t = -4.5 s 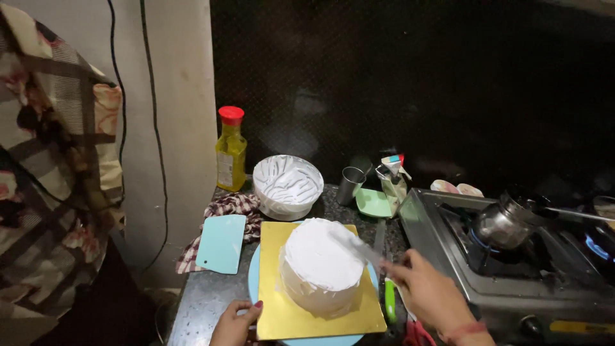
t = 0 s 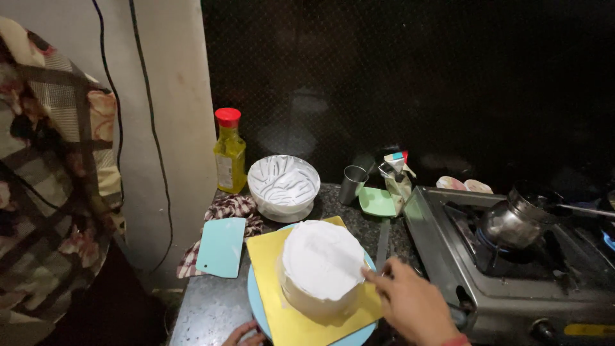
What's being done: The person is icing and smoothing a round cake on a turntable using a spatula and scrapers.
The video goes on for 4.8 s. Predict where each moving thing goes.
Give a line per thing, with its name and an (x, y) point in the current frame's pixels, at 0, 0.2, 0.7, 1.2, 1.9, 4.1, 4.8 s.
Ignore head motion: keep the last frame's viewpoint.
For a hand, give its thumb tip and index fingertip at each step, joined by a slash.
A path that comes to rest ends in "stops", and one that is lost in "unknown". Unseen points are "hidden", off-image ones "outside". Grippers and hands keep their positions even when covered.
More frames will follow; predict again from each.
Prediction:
icing spatula with black handle: (365, 270) (368, 289) (363, 264) (357, 263) (366, 314) (373, 282) (317, 193)
white frosted cake on gold board: (322, 271) (322, 271) (320, 272) (320, 272) (322, 280) (323, 271) (317, 247)
light blue turntable: (313, 290) (316, 290) (315, 289) (316, 292) (318, 296) (316, 287) (289, 249)
bowl of white cream: (283, 186) (283, 186) (283, 186) (283, 186) (283, 186) (283, 186) (272, 181)
left hand: (254, 335)/(257, 319) (253, 333)/(253, 318) (260, 334)/(260, 324) outside/(272, 338) (255, 338)/(255, 331) (255, 327)/(250, 320) (254, 195)/(244, 189)
right hand: (383, 296)/(364, 275) (392, 315)/(375, 295) (378, 287)/(362, 270) (361, 279)/(347, 259) (390, 340)/(370, 323) (393, 309)/(380, 291) (326, 203)/(319, 194)

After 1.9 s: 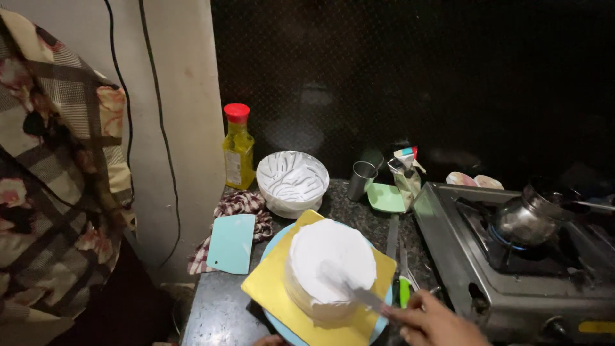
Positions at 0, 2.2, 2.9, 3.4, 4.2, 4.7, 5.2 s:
icing spatula with black handle: (379, 306) (385, 274) (326, 185) (347, 170) (314, 184) (312, 176) (317, 170)
white frosted cake on gold board: (330, 272) (330, 264) (327, 239) stops
light blue turntable: (325, 287) (323, 279) (298, 242) stops
bowl of white cream: (292, 183) (292, 183) (282, 173) (286, 163) (285, 166) (286, 171) (291, 171)
left hand: (264, 329)/(264, 322) (264, 318)/(259, 312) (263, 187)/(252, 181) (263, 187)/(262, 177) (262, 194)/(256, 175) (260, 191)/(254, 177) (258, 182)/(266, 164)
right hand: (404, 331)/(383, 314) (407, 301)/(393, 283) (336, 196)/(328, 186) (365, 170)/(355, 173) (320, 183)/(312, 192) (314, 174)/(308, 176) (318, 168)/(311, 170)

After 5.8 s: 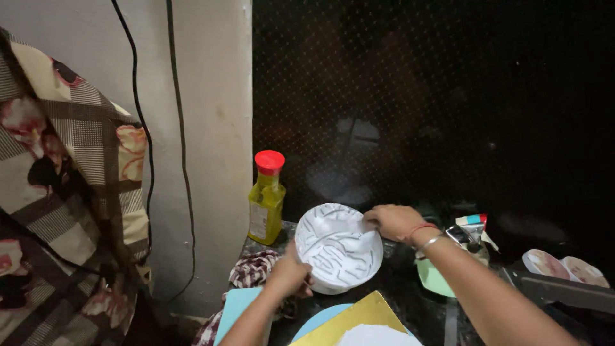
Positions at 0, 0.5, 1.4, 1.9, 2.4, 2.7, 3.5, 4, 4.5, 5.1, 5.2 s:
icing spatula with black handle: (371, 226) (383, 250) outside outside outside outside outside outside outside outside outside
white frosted cake on gold board: (373, 335) (373, 335) outside outside outside outside outside outside stops
light blue turntable: (332, 326) (332, 326) outside outside outside outside outside outside stops
left hand: (308, 267)/(293, 237) (293, 275)/(275, 249) outside outside outside outside outside outside outside outside outside
right hand: (379, 224)/(367, 220) (387, 248)/(376, 250) outside outside outside outside outside outside outside outside outside

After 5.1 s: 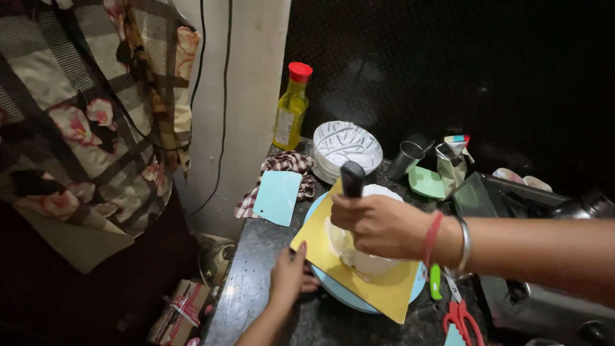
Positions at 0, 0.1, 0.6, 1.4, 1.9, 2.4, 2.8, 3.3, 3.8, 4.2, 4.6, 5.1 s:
icing spatula with black handle: (350, 211) (349, 194) (358, 210) (397, 184) (412, 167) (389, 140) (367, 146) (366, 168) (376, 174) (370, 164) (397, 160) (343, 197)
white frosted cake on gold board: (369, 248) (371, 249) (366, 248) (342, 246) (342, 246) (342, 246) (342, 246) (342, 246) (342, 246) (342, 246) (342, 246) (354, 252)
light blue turntable: (365, 257) (364, 255) (363, 256) (335, 250) (335, 250) (335, 250) (335, 250) (335, 250) (335, 250) (335, 250) (335, 250) (344, 263)
left hand: (305, 246)/(302, 254) (314, 258)/(312, 263) (323, 272)/(320, 275) (276, 197)/(270, 202) (311, 162)/(304, 153) (308, 167)/(304, 149) (308, 169)/(307, 150) (311, 171)/(310, 147) (316, 172)/(311, 153) (317, 174)/(307, 159) (251, 225)/(249, 220) (268, 254)/(276, 256)
right hand: (368, 225)/(384, 221) (368, 221)/(377, 213) (373, 235)/(381, 225) (413, 192)/(407, 197) (426, 166)/(417, 167) (394, 142)/(387, 144) (372, 145)/(365, 146) (372, 166)/(369, 165) (381, 173)/(381, 178) (371, 163)/(362, 172) (419, 162)/(398, 162) (351, 214)/(358, 212)

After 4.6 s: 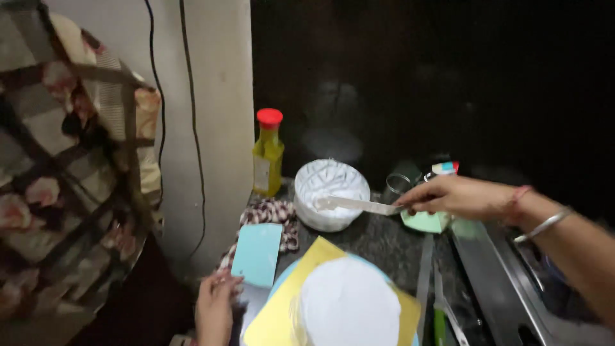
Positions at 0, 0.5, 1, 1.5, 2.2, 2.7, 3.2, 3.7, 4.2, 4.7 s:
icing spatula with black handle: (392, 209) (320, 292) (310, 286) (307, 276) (310, 291) (320, 277) (323, 282) (377, 166) (347, 175) (345, 175)
white frosted cake on gold board: (346, 308) (357, 304) (358, 306) (356, 307) (363, 316) (359, 317) (361, 320) (360, 289) stops
light blue turntable: (338, 317) (348, 320) (351, 327) (349, 329) (353, 335) (349, 333) (350, 336) (347, 296) stops
light blue straight-edged scraper: (257, 254) (257, 254) (257, 254) (257, 254) (257, 254) (257, 254) (257, 254) (257, 254) (271, 244) (260, 236)
left hand: (240, 281)/(238, 274) (252, 329)/(266, 323) (264, 326)/(281, 323) (261, 323)/(282, 320) (258, 317)/(273, 323) (254, 315)/(269, 313) (244, 310)/(255, 305) (260, 295)/(255, 283) (263, 245)/(242, 242) (251, 234)/(228, 216)
right hand: (418, 210)/(394, 210) (331, 313)/(342, 304) (326, 327)/(335, 306) (319, 311)/(337, 301) (337, 314)/(341, 297) (338, 317)/(348, 302) (341, 335)/(352, 315) (378, 191)/(383, 173) (351, 192)/(351, 176) (355, 185)/(352, 166)

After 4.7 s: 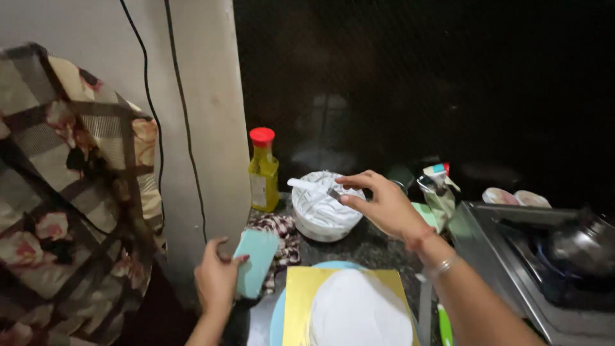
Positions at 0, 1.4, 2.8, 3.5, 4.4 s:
white frosted cake on gold board: (357, 312) (338, 309) (340, 315) (347, 309) (331, 294)
light blue turntable: (343, 322) (323, 319) (326, 318) (331, 316) (322, 312)
light blue straight-edged scraper: (255, 262) outside outside outside outside
left hand: (247, 260)/(222, 244) outside/(264, 344) outside outside outside
right hand: (343, 204)/(339, 185) outside/(432, 337) outside outside outside

